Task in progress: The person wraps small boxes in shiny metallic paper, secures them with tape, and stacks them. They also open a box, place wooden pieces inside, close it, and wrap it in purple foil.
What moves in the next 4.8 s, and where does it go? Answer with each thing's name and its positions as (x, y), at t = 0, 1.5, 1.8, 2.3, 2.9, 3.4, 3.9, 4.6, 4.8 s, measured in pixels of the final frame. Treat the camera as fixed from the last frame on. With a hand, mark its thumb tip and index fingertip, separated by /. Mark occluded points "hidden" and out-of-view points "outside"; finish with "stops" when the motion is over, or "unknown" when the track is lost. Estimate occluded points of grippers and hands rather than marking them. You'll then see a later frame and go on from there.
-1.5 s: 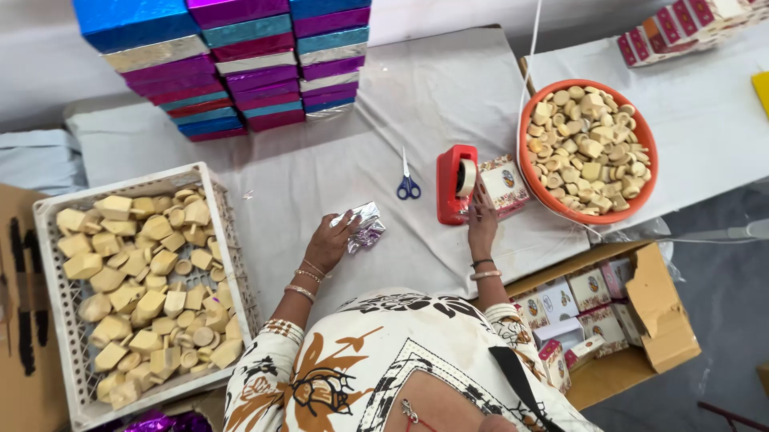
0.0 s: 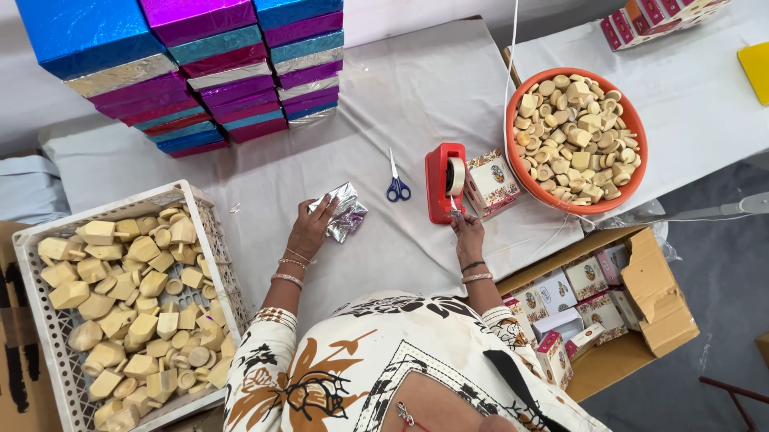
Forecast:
left hand: (321, 219)/(337, 198) (321, 216)/(337, 193) (323, 218)/(338, 194) (325, 215)/(327, 200) (325, 210)/(324, 196) (326, 211)/(325, 197) (324, 211)/(323, 198) (325, 216)/(322, 204) (325, 215)/(322, 205)
right hand: (459, 213)/(463, 214) (343, 186)/(343, 184) (347, 188)/(349, 167) (350, 186)/(356, 177) (467, 205)/(470, 203) (465, 204)/(465, 205) (460, 208)/(462, 208) (461, 217)/(462, 217) (460, 217)/(461, 218)

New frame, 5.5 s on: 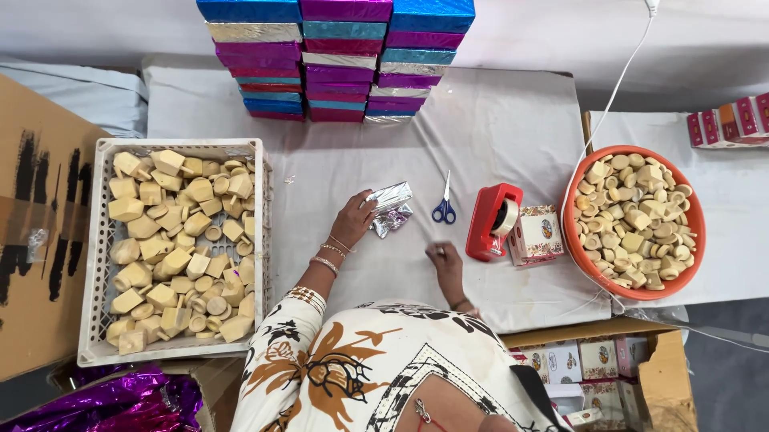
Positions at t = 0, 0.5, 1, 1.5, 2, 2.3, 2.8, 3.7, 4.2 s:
small box in silver foil wrap: (389, 205) (381, 208) (383, 206) (388, 203) (383, 196) (391, 200) (393, 194) (388, 193) (385, 187)
left hand: (375, 213)/(376, 202) (374, 213)/(374, 202) (374, 215)/(378, 197) (373, 208)/(372, 198) (358, 216)/(342, 212) (373, 230)/(346, 212) (385, 200)/(380, 175) (372, 189)/(379, 178) (386, 195)/(374, 167)
right hand: (428, 251)/(431, 248) (383, 194)/(384, 192) (382, 200)/(388, 177) (413, 179)/(419, 177) (397, 227)/(397, 216) (403, 211)/(406, 196) (399, 203)/(397, 180) (393, 198)/(396, 180) (392, 193)/(395, 181)

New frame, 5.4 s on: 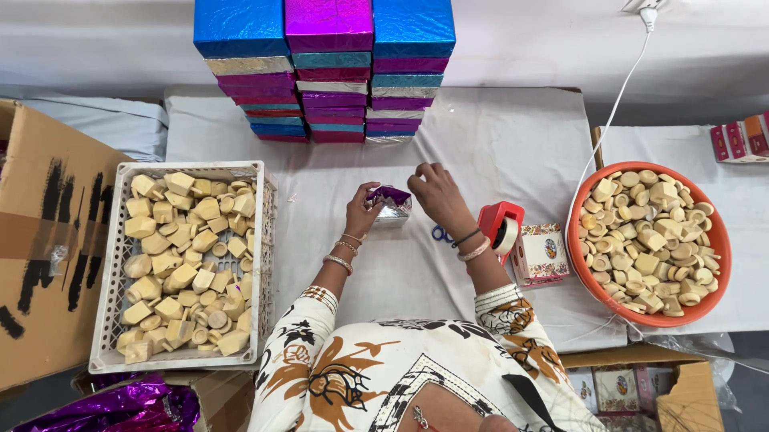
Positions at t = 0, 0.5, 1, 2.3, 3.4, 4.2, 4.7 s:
right hand: (414, 192)/(411, 189) (410, 196)/(416, 185) (399, 202)/(412, 190) (403, 199)/(415, 189) (394, 202)/(403, 195) stops

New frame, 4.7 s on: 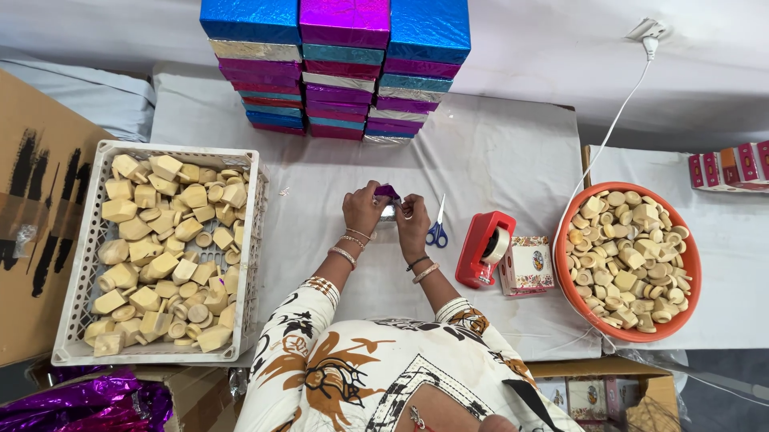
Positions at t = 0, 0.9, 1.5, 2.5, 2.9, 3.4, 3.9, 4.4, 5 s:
left hand: (388, 196)/(379, 189) (382, 195)/(385, 186) (373, 187)/(377, 173) (371, 220)/(358, 206) (374, 212)/(373, 207) (378, 216)/(379, 209) (386, 232)/(385, 212) (391, 237)/(385, 213) (391, 238)/(385, 215)
right hand: (395, 205)/(406, 198) (383, 212)/(393, 200) (380, 213)/(392, 199) (382, 215)/(372, 204) (383, 211)/(383, 198) (386, 212)/(388, 196) (391, 210)/(388, 196) (399, 197)/(396, 184) (386, 185)/(382, 176)

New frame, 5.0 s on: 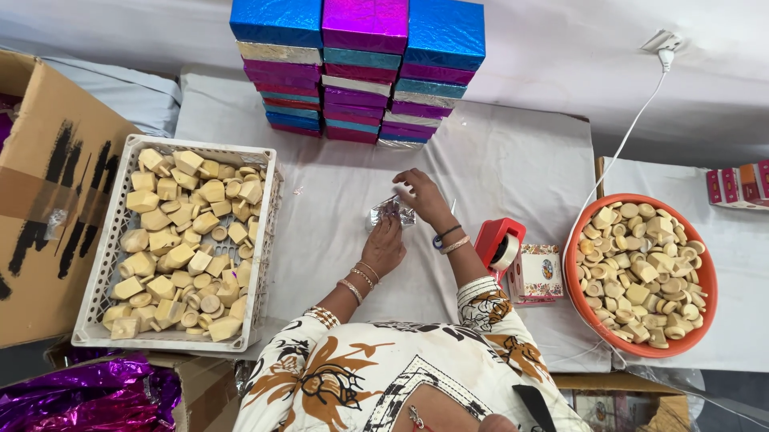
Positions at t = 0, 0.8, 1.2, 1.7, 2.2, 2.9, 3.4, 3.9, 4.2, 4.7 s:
left hand: (401, 243)/(396, 220) (399, 242)/(397, 219) (400, 244)/(398, 220) (393, 238)/(393, 220) (383, 211)/(383, 197) (385, 211)/(385, 204) (383, 211)/(388, 210) (387, 214)/(384, 201) (386, 219)/(388, 215) (385, 222)/(387, 206)
right hand: (398, 190)/(395, 181) (403, 188)/(406, 184) (408, 211)/(409, 202) (395, 215)/(408, 198) (394, 216)/(402, 197) (403, 209)/(402, 201) (406, 210)/(402, 207) (399, 214)/(401, 205) (402, 217)/(401, 212) (405, 218)/(407, 204)

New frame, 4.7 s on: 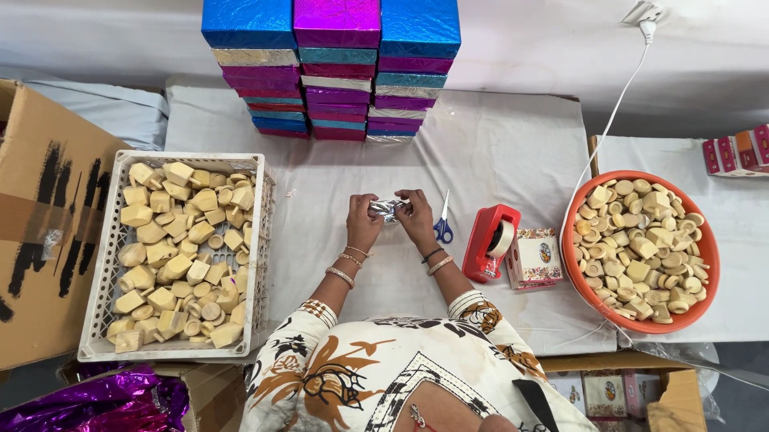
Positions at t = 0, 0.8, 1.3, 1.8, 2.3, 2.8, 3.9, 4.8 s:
left hand: (378, 215)/(377, 198) (377, 207)/(375, 194) (384, 207)/(372, 193) (384, 219)/(381, 209) (388, 219)/(384, 206) (385, 214)/(384, 209) (386, 237)/(388, 221) (388, 241)/(386, 214)
right hand: (397, 209)/(397, 194) (394, 198)/(394, 195) (395, 200)/(395, 193) (393, 218)/(393, 210) (392, 214)/(395, 207) (392, 214)/(394, 208) (398, 214)/(387, 207) (432, 210)/(430, 202)

